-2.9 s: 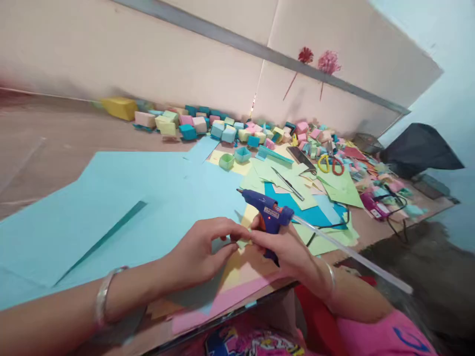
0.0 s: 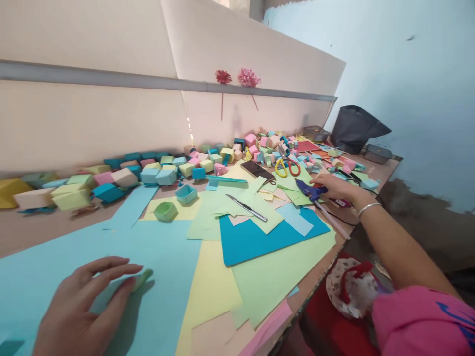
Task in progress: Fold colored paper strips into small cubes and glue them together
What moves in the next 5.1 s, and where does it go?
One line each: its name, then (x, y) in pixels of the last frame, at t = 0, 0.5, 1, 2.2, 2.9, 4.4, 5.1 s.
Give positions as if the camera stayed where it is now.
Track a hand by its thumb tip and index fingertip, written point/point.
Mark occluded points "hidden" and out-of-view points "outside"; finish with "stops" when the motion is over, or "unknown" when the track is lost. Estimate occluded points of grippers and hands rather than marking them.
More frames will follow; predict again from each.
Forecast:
blue hot glue gun: (310, 192) hidden hidden (298, 205) stops
small folded green paper piece: (142, 280) (127, 293) (108, 310) stops
left hand: (130, 277)/(137, 270) (141, 299)/(157, 288) (154, 342)/(185, 333) (161, 323)/(164, 335) (164, 319)/(164, 332) (170, 315)/(146, 345) (142, 341)/outside
right hand: (324, 194)/(311, 187) (270, 180)/(269, 183) (254, 182)/(256, 178) (209, 276)/(217, 282) (217, 273)/(230, 275) (220, 279)/(232, 275) (227, 271)/(238, 274)

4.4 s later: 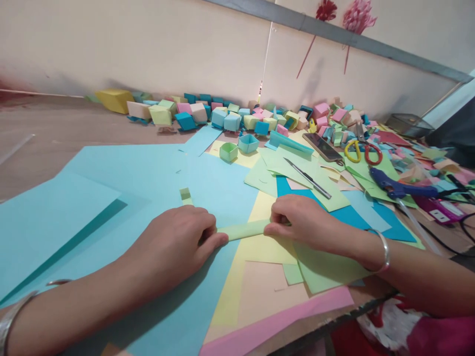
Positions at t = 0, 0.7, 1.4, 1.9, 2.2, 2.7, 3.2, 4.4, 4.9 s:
long light green paper strip: (243, 230) (238, 233) (233, 235) (239, 234) (240, 233) (238, 230) (254, 228) (247, 229) (250, 230)
left hand: (223, 234)/(203, 247) (200, 242)/(186, 253) (186, 248)/(160, 260) (182, 243)/(187, 254) unknown
right hand: (269, 227)/(284, 228) (277, 223)/(290, 230) (280, 220)/(285, 228) (272, 239)/(284, 251) (275, 241)/(282, 252) (262, 249)/(251, 243) (308, 244)/(305, 256) (274, 219)/(274, 228) (270, 223)/(277, 234)

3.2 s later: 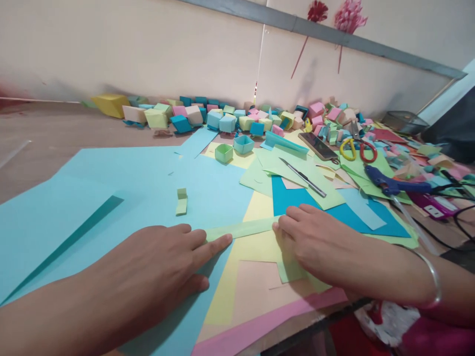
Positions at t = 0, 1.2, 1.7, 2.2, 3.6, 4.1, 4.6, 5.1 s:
long light green paper strip: (249, 227) (242, 229) (244, 230) (248, 230) (223, 238) (226, 240) (220, 247) (229, 246)
right hand: (302, 242)/(298, 254) (268, 219)/(269, 227) (264, 223)/(271, 233) (260, 227)/(265, 231) (290, 238)/(295, 250) (291, 238)/(293, 250) (292, 233)/(293, 250) (273, 231)/(287, 243)

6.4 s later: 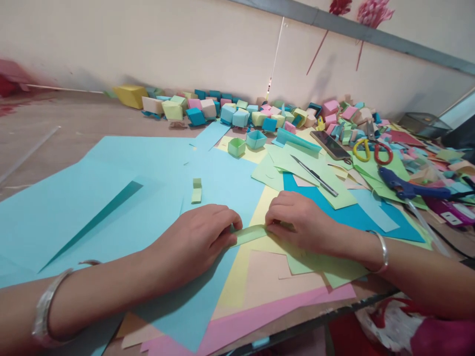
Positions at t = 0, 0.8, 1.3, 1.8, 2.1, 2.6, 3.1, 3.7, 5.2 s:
long light green paper strip: (251, 233) (256, 234) (257, 233) (257, 234) (250, 236) (244, 240) (233, 244) (229, 245) (243, 242)
left hand: (231, 232)/(233, 236) (231, 244)/(227, 259) (230, 243)/(225, 260) (230, 245)/(226, 260) (228, 242)/(227, 254) (213, 254)/(216, 262) (172, 278)/(182, 274) (162, 271)/(183, 268) (206, 265)/(211, 251)
right hand: (270, 221)/(274, 230) (279, 228)/(289, 241) (287, 245)/(285, 251) (285, 250)/(280, 247) (278, 250)/(263, 236) (279, 250)/(261, 234) (282, 252)/(260, 237) (280, 254)/(257, 230) (287, 251)/(285, 252)

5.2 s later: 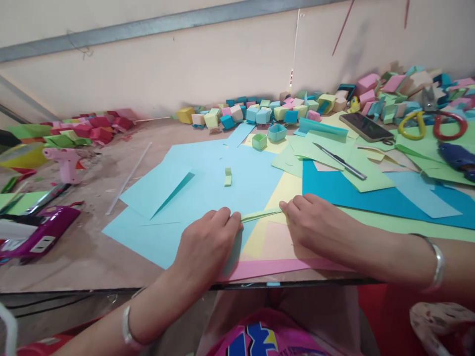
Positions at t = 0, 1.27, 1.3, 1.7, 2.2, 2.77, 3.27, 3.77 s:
left hand: (233, 225)/(238, 218) (231, 232)/(246, 219) (229, 233)/(244, 222) (197, 244)/(214, 226) (236, 242)/(237, 222) (255, 244)/(251, 217) (254, 242)/(251, 217) (227, 248)/(226, 233)
right hand: (301, 225)/(300, 226) (308, 216)/(308, 229) (308, 216)/(308, 229) (309, 216)/(308, 229) (287, 224)/(267, 212) (292, 221)/(283, 217) (311, 222)/(317, 232) (311, 224)/(318, 236)

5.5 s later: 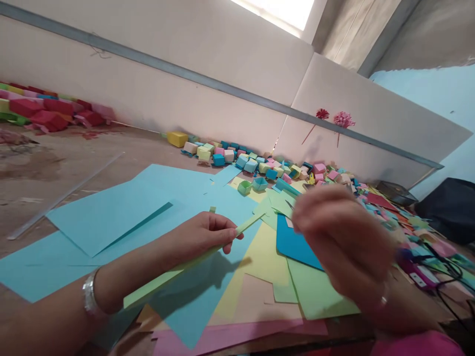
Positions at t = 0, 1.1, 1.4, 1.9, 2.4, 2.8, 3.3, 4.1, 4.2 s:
long light green paper strip: (199, 257) (235, 216) (234, 204) (214, 202) (206, 194) (215, 200) (202, 198) (185, 202) (187, 201)
left hand: (242, 233)/(233, 252) (213, 226)/(202, 237) (206, 205)/(199, 211) (244, 227)/(240, 238) (231, 214)/(222, 226) (246, 241)/(240, 250) (243, 241)/(238, 255) (240, 239)/(239, 243) (240, 238)/(239, 243)
right hand: (296, 244)/(280, 229) (269, 208)/(269, 214) (268, 205)/(267, 211) (249, 226)/(243, 210) (253, 232)/(247, 216) (249, 245)/(242, 253) (241, 246)/(244, 247) (242, 242)/(241, 242) (241, 243)/(240, 242)

